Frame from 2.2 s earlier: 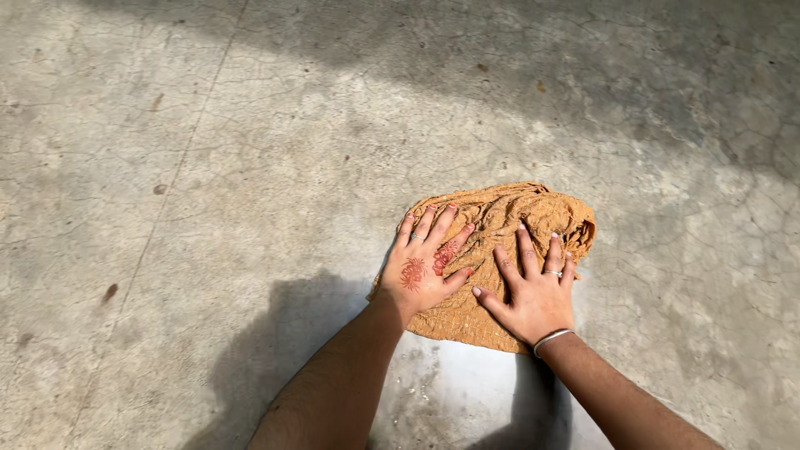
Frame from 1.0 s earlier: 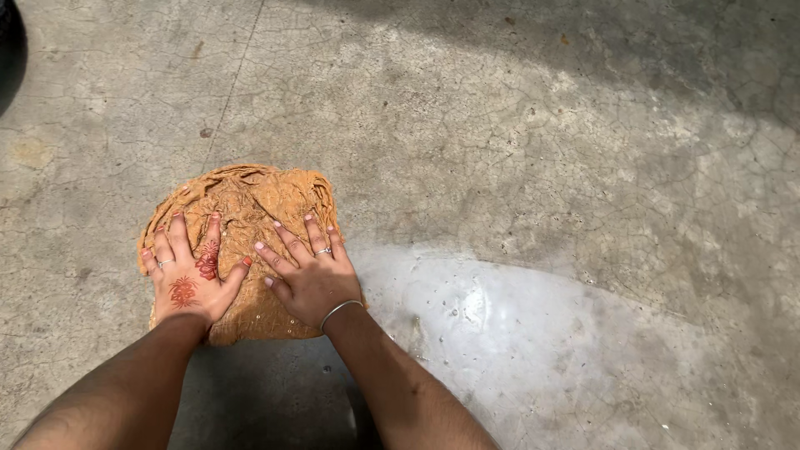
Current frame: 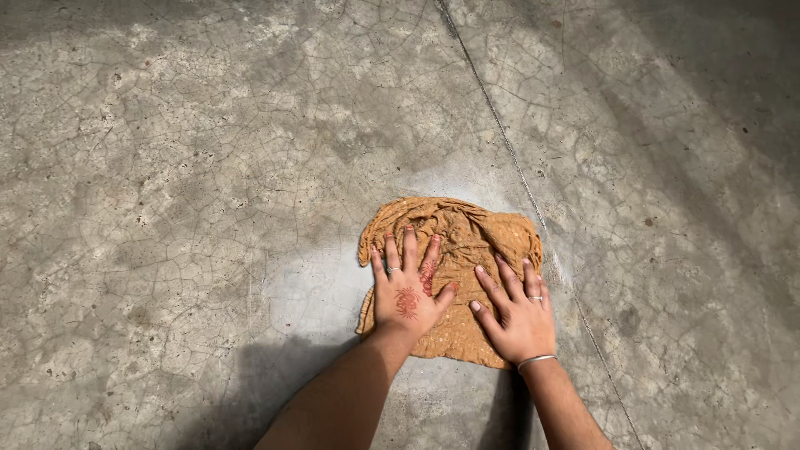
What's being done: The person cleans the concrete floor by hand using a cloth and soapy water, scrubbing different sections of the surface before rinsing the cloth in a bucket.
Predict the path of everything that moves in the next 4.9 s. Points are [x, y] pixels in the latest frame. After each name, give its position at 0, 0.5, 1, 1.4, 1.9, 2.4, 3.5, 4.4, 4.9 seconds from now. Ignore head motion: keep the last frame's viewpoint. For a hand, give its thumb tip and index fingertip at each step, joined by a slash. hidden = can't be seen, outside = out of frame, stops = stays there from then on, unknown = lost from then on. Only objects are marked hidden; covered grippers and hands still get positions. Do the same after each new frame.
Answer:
orange cloth: [455, 275] [573, 328] [404, 219] [236, 313] [249, 330] outside outside outside outside
left hand: [452, 288]/[434, 235] [561, 339]/[557, 289] [391, 230]/[376, 188] [225, 346]/[171, 327] [242, 348]/[186, 332] outside/[107, 439] outside outside outside
right hand: [475, 306]/[480, 270] [574, 346]/[588, 317] [413, 230]/[415, 196] [248, 336]/[226, 295] [268, 341]/[250, 303] outside/[173, 421] outside outside outside

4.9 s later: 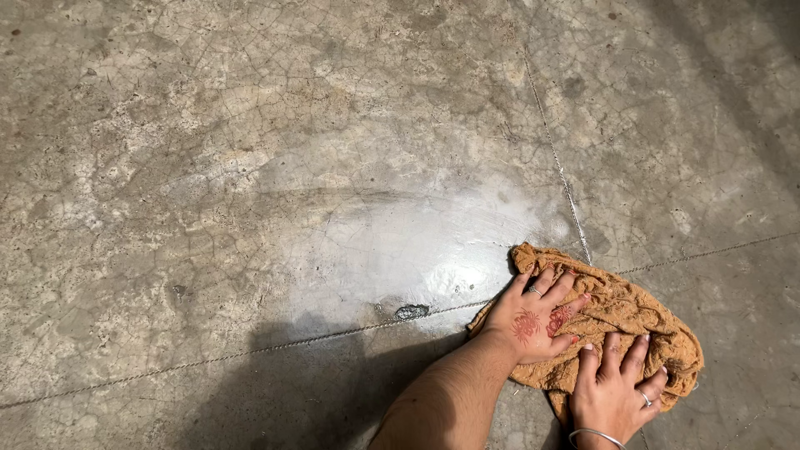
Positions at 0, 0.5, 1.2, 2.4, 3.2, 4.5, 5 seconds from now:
orange cloth: [588, 331] [381, 165] [182, 306] [672, 409] outside outside outside
left hand: [570, 340]/[585, 294] [362, 173]/[350, 129] [185, 332]/[134, 306] [670, 407]/[695, 353] outside/[605, 420] outside outside
right hand: [587, 348]/[614, 333] [382, 179]/[398, 147] [220, 351]/[209, 307] [642, 438]/[686, 434] outside outside outside

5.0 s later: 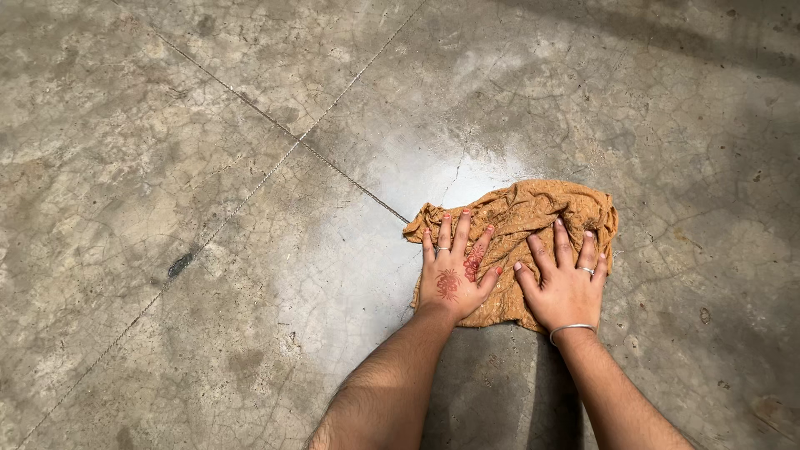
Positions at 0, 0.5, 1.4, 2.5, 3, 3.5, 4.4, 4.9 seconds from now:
orange cloth: [515, 252] [422, 290] [317, 316] outside outside outside outside outside
left hand: [496, 270]/[489, 227] [399, 310]/[397, 266] [308, 353]/[282, 320] outside outside outside outside outside
right hand: [518, 267]/[533, 235] [424, 308]/[444, 277] [333, 320]/[329, 284] outside outside outside outside outside

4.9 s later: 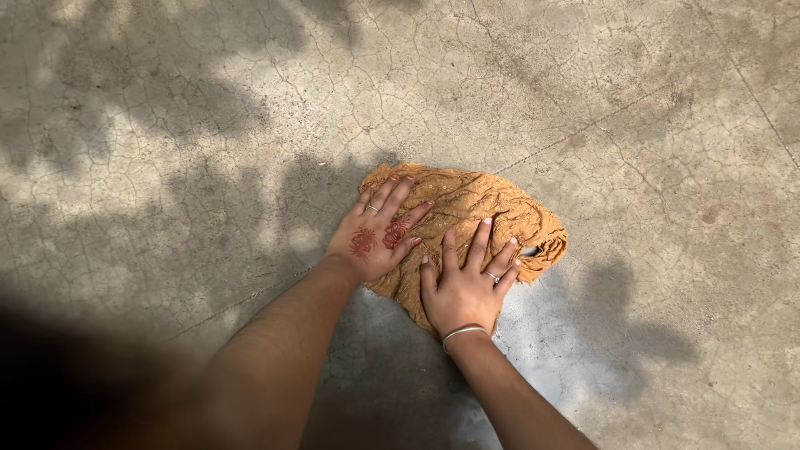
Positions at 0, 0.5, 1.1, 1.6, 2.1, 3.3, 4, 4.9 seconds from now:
orange cloth: [452, 240] [451, 237] [246, 153] outside outside outside [340, 332] [181, 381]
left hand: [415, 241]/[430, 201] [421, 241]/[436, 201] [213, 147]/[223, 104] outside outside outside [309, 346]/[310, 297] [186, 419]/[157, 376]
right hand: [428, 260]/[453, 226] [437, 260]/[463, 230] [231, 172]/[256, 137] outside outside outside [335, 358]/[364, 319] [205, 409]/[208, 366]

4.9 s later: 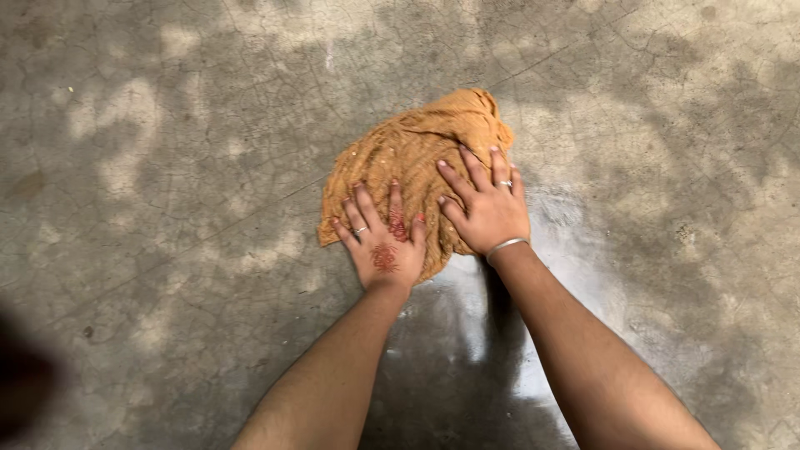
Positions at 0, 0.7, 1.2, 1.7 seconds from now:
orange cloth: [418, 180] [239, 230] [144, 247] [287, 288]
left hand: [418, 218]/[390, 182] [215, 246]/[222, 196] [124, 271]/[115, 218] [288, 303]/[282, 245]
right hand: [442, 201]/[442, 164] [223, 265]/[255, 223] [107, 313]/[135, 268] [304, 349]/[333, 306]

